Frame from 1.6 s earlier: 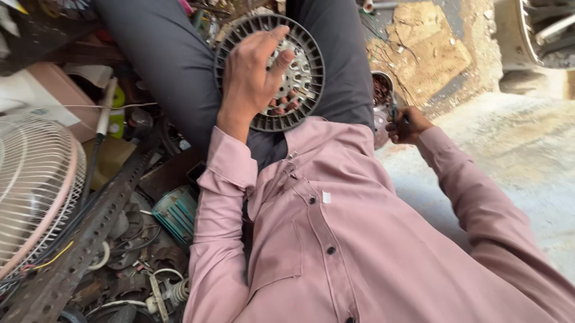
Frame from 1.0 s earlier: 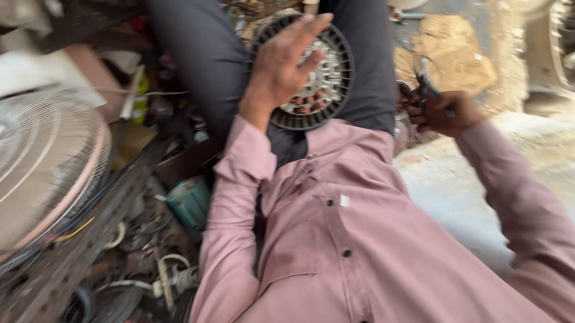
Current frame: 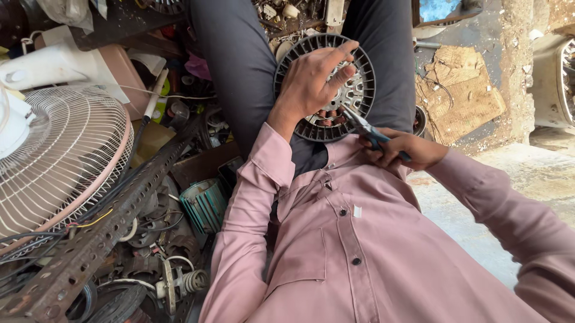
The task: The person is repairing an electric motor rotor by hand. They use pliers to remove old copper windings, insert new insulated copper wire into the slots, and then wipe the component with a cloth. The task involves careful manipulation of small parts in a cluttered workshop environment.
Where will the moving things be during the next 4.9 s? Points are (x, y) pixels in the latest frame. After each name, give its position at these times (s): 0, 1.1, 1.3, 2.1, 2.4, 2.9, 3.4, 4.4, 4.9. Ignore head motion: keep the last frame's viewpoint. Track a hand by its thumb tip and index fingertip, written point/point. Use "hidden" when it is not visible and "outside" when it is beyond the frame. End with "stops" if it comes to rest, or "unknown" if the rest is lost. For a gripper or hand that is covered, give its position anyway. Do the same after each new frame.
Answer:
blue-handled pliers: (368, 132) (424, 150) (429, 138) (451, 134) (411, 112) (372, 140) (355, 133) (425, 148) (420, 123)
slotted metal motor stator: (331, 92) (334, 91) (322, 91) (316, 91) (325, 97) (321, 97) (321, 98) (324, 99) (319, 100)
left hand: (356, 69)/(355, 40) (349, 79)/(338, 55) (371, 92)/(364, 80) (403, 85)/(405, 72) (342, 61)/(348, 48) (348, 61)/(346, 58) (348, 59)/(345, 59) (346, 65)/(342, 52) (346, 68)/(341, 63)
right hand: (386, 161)/(359, 145) (419, 156)/(421, 159) (423, 150)/(425, 148) (437, 137)/(444, 137) (417, 140)/(398, 125) (388, 167)/(367, 155) (359, 150)/(365, 129) (421, 152)/(423, 156) (427, 140)/(409, 134)

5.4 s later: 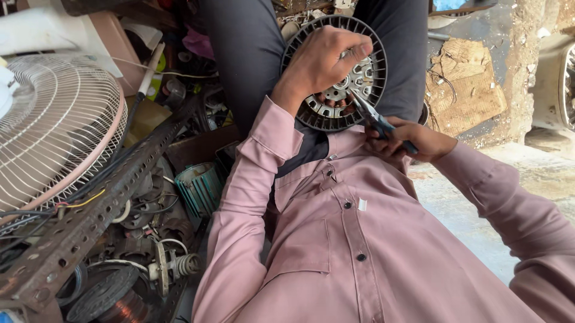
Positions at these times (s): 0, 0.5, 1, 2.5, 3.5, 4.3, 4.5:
blue-handled pliers: (376, 120) (418, 101) (426, 155) (363, 117) (431, 144) (425, 146) (430, 136)
left hand: (372, 48)/(368, 46) (372, 46)/(367, 44) (361, 103)/(357, 86) (351, 37)/(350, 37) (444, 121)/(435, 117) (360, 31)/outside (342, 43)/(339, 18)
right hand: (391, 146)/(372, 135) (400, 120)/(406, 104) (419, 158)/(424, 161) (363, 138)/(367, 113) (418, 146)/(427, 150) (413, 143)/(417, 148) (424, 140)/(414, 143)

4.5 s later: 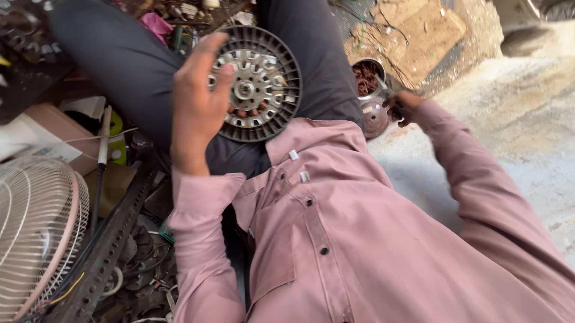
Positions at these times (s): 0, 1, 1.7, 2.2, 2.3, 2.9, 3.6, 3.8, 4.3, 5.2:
blue-handled pliers: (388, 93) (312, 114) (389, 96) (311, 124) (308, 122) (365, 59) (378, 58) (330, 106) (301, 121) (318, 76)
slotted metal motor stator: (247, 89) (252, 88) (252, 93) (254, 90) (253, 88) (256, 86) (255, 90) (255, 90) (256, 89) (267, 76)
round black ribbed motor cover: (244, 83) (247, 82) (245, 84) (248, 82) (247, 81) (250, 80) (249, 83) (247, 82) (249, 82) (258, 71)
left hand: (231, 61)/(222, 36) (247, 48)/(253, 33) (250, 63)/(246, 43) (260, 47)/(259, 36) (260, 46)/(259, 35) (243, 48)/(242, 38) (246, 60)/(237, 44) (253, 48)/(253, 28) (243, 46)/(250, 41) (247, 41)/(248, 22)
right hand: (384, 100)/(377, 105) (318, 138)/(308, 119) (387, 98)/(384, 101) (339, 144)/(315, 137) (330, 144)/(311, 135) (358, 89)/(358, 75) (392, 74)/(376, 73) (358, 129)/(331, 124) (311, 145)/(301, 131) (308, 106)/(303, 78)

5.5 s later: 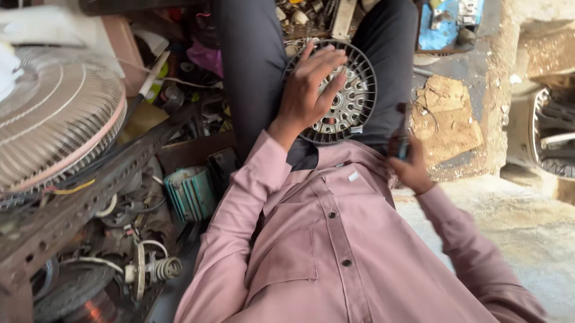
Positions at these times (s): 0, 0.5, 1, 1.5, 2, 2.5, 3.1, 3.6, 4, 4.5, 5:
blue-handled pliers: (403, 139) (418, 158) (433, 142) (350, 153) (371, 133) (410, 147) (427, 88) (407, 35) outside hidden hidden
left hand: (346, 79)/(344, 64) (353, 119)/(347, 100) (352, 78)/(351, 61) (354, 73)/(354, 62) (344, 67)/(343, 55) (328, 129)/(321, 126) (313, 128)/(313, 135) (251, 83)/(258, 85) (344, 110)/(341, 114) (371, 144)/(385, 138) (202, 130)/(190, 127)
right hand: (391, 160)/(393, 143) (405, 164)/(412, 166) (428, 152)/(416, 146) (365, 182)/(348, 169) (362, 155)/(364, 140) (402, 155)/(402, 154) (410, 92)/(417, 79) unknown

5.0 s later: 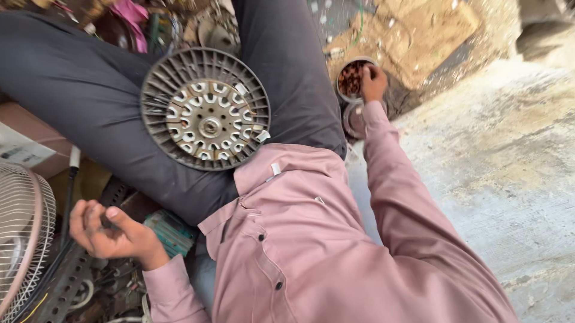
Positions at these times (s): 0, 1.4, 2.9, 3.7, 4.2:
steel cup of copper scraps: (357, 80) (364, 71) outside (97, 101) (113, 99)
left hand: (109, 206)/(103, 202) (169, 211)/(159, 209) (33, 215)/outside (103, 119)/(90, 117) (119, 110)/(118, 108)
right hand: (368, 51)/(369, 51) (342, 75)/(356, 49) (140, 29)/(137, 14) outside outside

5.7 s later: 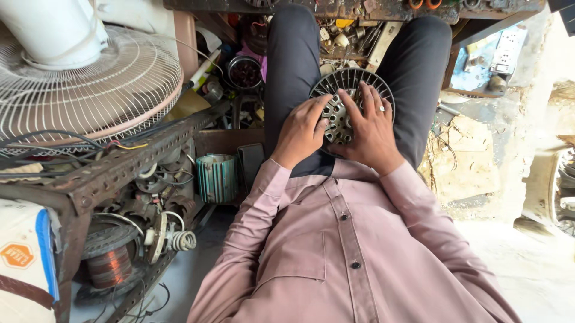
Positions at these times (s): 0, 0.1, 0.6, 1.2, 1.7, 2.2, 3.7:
slotted metal motor stator: (343, 118) (344, 117) (360, 99) (357, 95) (361, 98) (365, 99) (370, 104)
left hand: (326, 119)/(329, 93) (329, 120)/(332, 94) (345, 110)/(341, 104) (319, 84)/(320, 71) (343, 93)/(354, 85) (367, 100)/(374, 89) (380, 132)/(384, 117)
right hand: (334, 147)/(346, 91) (333, 144)/(346, 90) (328, 119)/(372, 95) (387, 133)/(397, 125) (379, 177)/(381, 169) (381, 170)/(384, 156) (378, 135)/(389, 122)

